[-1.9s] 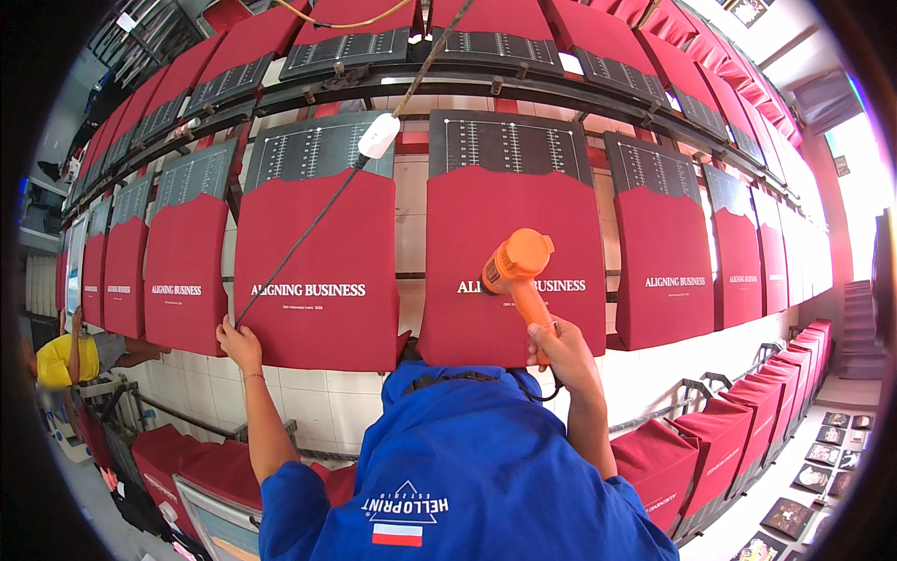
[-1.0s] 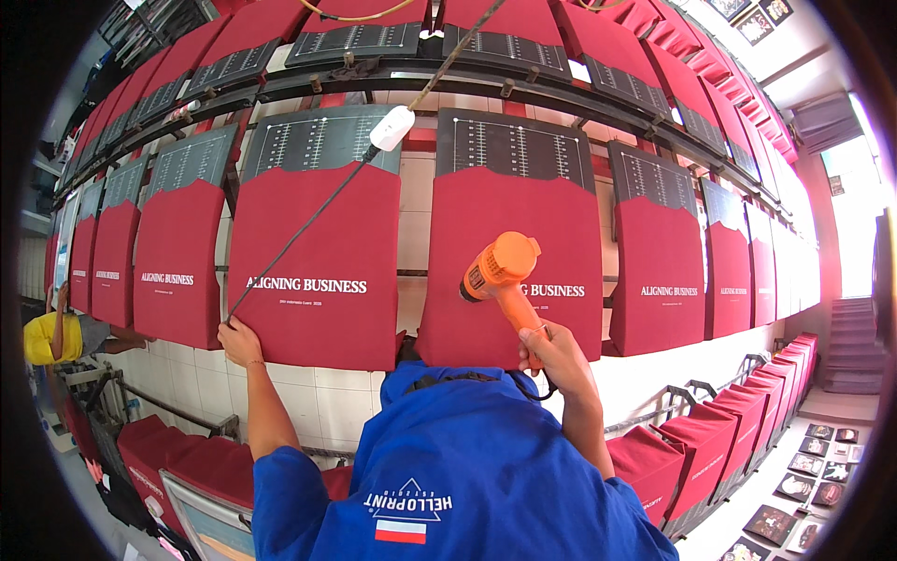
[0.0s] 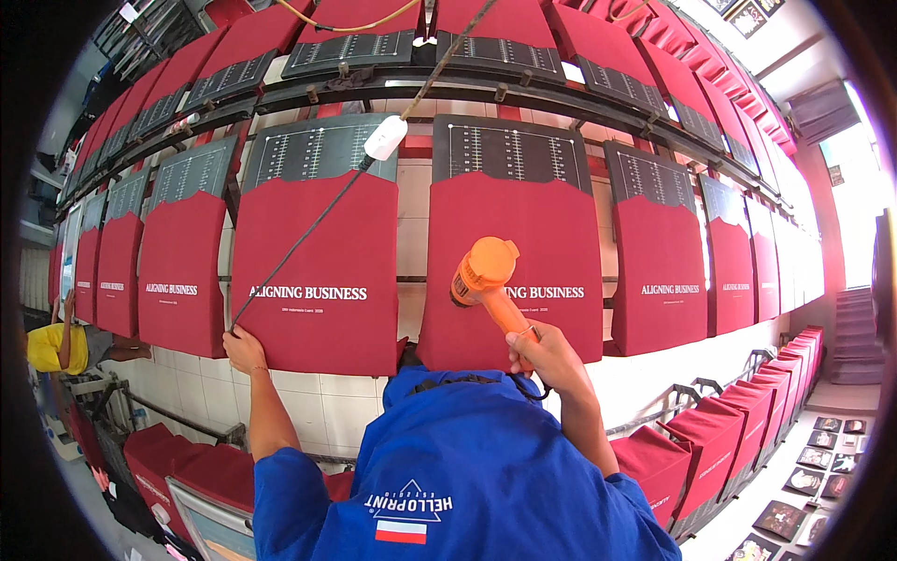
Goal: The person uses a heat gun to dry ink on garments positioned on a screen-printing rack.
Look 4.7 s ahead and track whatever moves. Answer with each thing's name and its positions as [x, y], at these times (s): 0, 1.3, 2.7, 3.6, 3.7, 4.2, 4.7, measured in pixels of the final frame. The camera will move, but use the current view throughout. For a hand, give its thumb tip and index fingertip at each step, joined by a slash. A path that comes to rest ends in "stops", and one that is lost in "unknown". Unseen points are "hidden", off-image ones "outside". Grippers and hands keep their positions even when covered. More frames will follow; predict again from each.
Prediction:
orange heat gun: [489, 279] [589, 308] [444, 299] [355, 277] [361, 281] [345, 286] [330, 284]
power cord with white socket: [385, 137] [364, 132] [88, 235] [173, 227] [172, 224] [179, 226] [179, 221]
left hand: [234, 325]/[232, 336] [226, 322]/[220, 323] [115, 332]/[116, 334] [164, 335]/[172, 345] stops
right hand: [507, 334]/[507, 342] [593, 353]/[585, 365] [446, 358]/[445, 367] [352, 330]/[357, 342] [353, 334]/[360, 345] [346, 340]/[353, 353] [330, 336]/[338, 350]

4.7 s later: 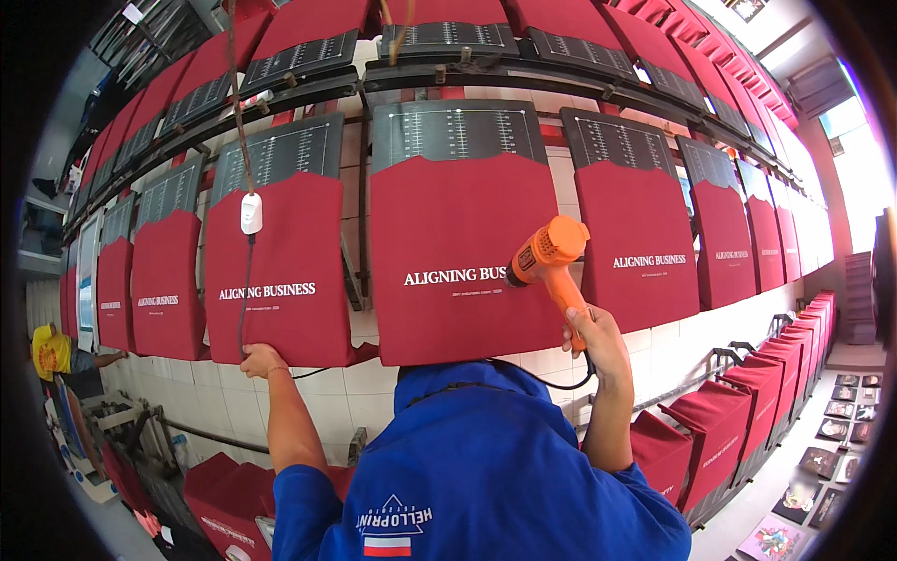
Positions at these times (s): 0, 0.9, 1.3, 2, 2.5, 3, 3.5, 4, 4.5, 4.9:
orange heat gun: [555, 258] [524, 256] [512, 254] [493, 254] [469, 256] [454, 256] [441, 255] [423, 258] [410, 259] [461, 273]
power cord with white socket: [251, 215] [250, 213] [251, 212] [251, 209] [262, 214] [267, 210] stops
right hand: [567, 306]/[565, 320] [539, 311]/[539, 319] [525, 310]/[527, 319] [507, 311]/[508, 318] [486, 312]/[488, 320] [472, 310]/[476, 319] [461, 312]/[467, 320] [445, 312]/[454, 321] [433, 313]/[441, 319] [477, 332]/[482, 337]

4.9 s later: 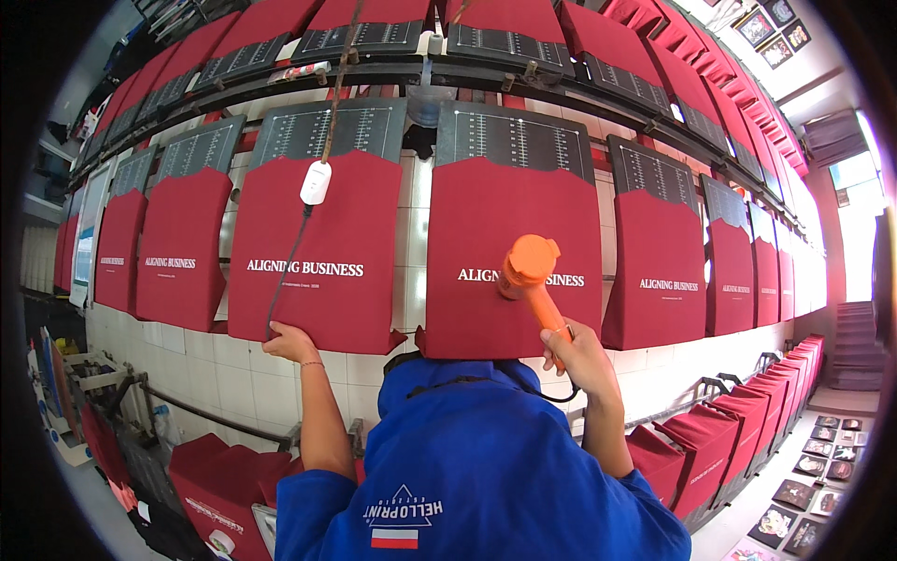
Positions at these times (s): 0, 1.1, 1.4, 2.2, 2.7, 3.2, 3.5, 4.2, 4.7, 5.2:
orange heat gun: [531, 275] [582, 288] [524, 281] [356, 248] [353, 255] [349, 252] [339, 250] [321, 249] [301, 247] [285, 246]
power cord with white socket: [315, 184] [275, 208] [243, 227] [220, 215] [207, 199] [205, 193] [214, 195] [208, 192] [205, 193] [230, 208]
left hand: [271, 321]/[270, 338] [246, 349]/[251, 358] [209, 349]/[213, 356] [169, 302]/[171, 321] [170, 302]/[170, 321] [170, 303]/[169, 323] [170, 302]/[170, 322] [170, 302]/[168, 323] [170, 303]/[167, 325] [171, 312]/[165, 324]
right hand: [542, 331]/[541, 336] [590, 337]/[583, 347] [536, 335]/[532, 345] [350, 300]/[354, 313] [351, 308]/[357, 322] [346, 306]/[353, 317] [336, 306]/[343, 317] [317, 305]/[325, 313] [297, 299]/[308, 310] [279, 300]/[287, 309]

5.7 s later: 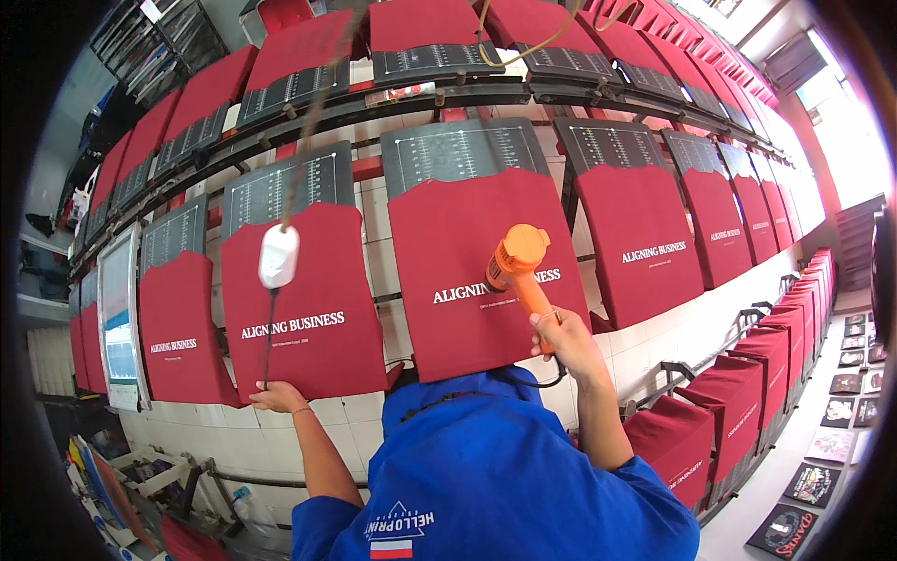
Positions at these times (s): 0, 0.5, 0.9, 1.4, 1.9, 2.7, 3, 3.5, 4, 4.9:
orange heat gun: [520, 265] [502, 270] [490, 269] [473, 272] [459, 276] [447, 279] [472, 274] [506, 290] [549, 287] [343, 307]
power cord with white socket: [279, 258] [326, 217] [357, 211] [366, 203] [361, 195] [358, 195] [362, 202] [347, 202] [329, 204] [132, 230]
left hand: [256, 382]/[252, 394] [260, 379]/[249, 396] [261, 378]/[250, 396] [262, 378]/[251, 395] [262, 378]/[250, 396] [261, 378]/[250, 395] [263, 377]/[251, 393] [260, 378]/[250, 394] [260, 381]/[248, 393] [133, 392]/[134, 397]
right hand: [536, 313]/[536, 324] [519, 317]/[521, 328] [505, 321]/[508, 330] [488, 323]/[494, 333] [478, 326]/[483, 336] [469, 329]/[474, 337] [491, 326]/[495, 332] [523, 341]/[525, 350] [558, 335]/[556, 343] [357, 362]/[367, 365]

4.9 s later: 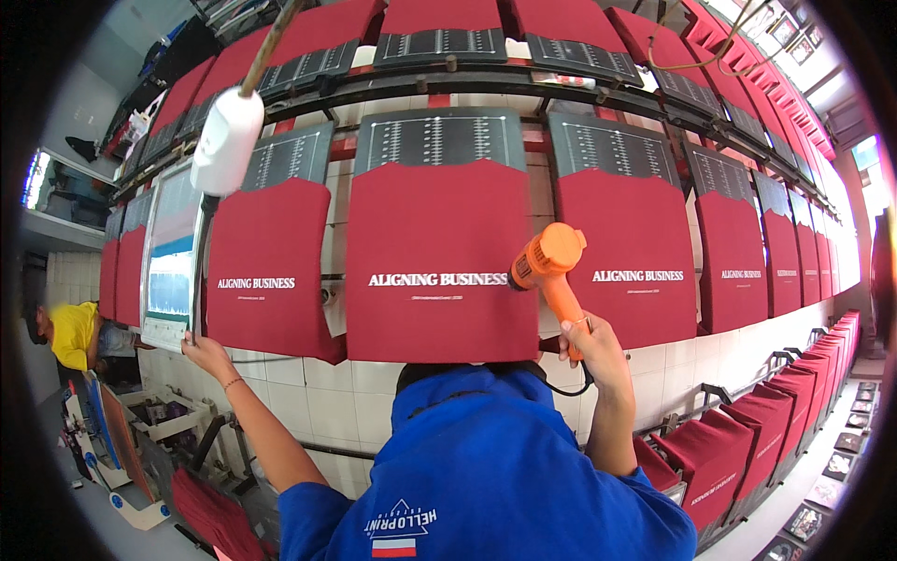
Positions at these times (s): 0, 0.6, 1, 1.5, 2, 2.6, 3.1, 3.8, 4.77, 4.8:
orange heat gun: [551, 265] [524, 261] [522, 263] [525, 262] [516, 268] [500, 261] [489, 259] [469, 260] [439, 259] [439, 259]
power cord with white socket: [227, 142] [328, 183] [316, 186] [328, 185] [328, 180] [327, 177] [331, 172] [338, 170] [358, 172] [360, 172]
left hand: [188, 330]/[186, 335] [242, 331]/[238, 342] stops
right hand: [563, 321]/[561, 327] [524, 312]/[524, 323] [518, 315]/[518, 324] [529, 313]/[527, 326] [524, 319]/[524, 332] [501, 317]/[503, 325] [493, 315]/[495, 321] [480, 314]/[485, 323] [453, 313]/[459, 320] [449, 314]/[457, 320]

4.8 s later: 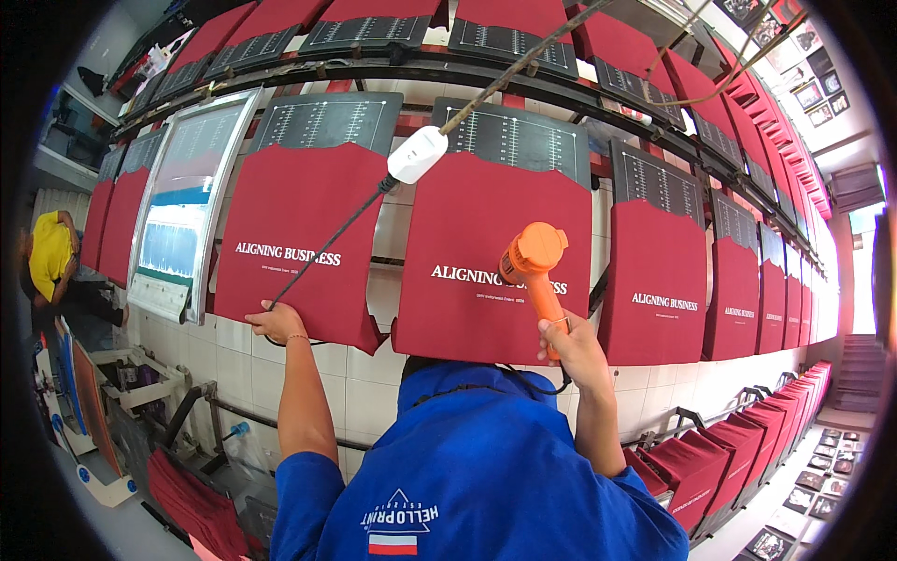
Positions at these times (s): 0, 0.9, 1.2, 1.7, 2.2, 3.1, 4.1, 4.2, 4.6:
orange heat gun: [534, 265] [499, 255] [491, 256] [480, 250] [467, 252] [448, 252] [549, 291] stops
power cord with white socket: [418, 154] [442, 148] [449, 154] [449, 151] [437, 146] [446, 151] [437, 144] [436, 144] [447, 152]
right hand: [542, 319]/[541, 326] [512, 310]/[513, 320] [501, 312]/[504, 319] [495, 307]/[495, 311] [481, 307]/[482, 317] [458, 310]/[463, 318] [553, 343]/[548, 351] [560, 346]/[555, 354] [562, 343]/[558, 352]

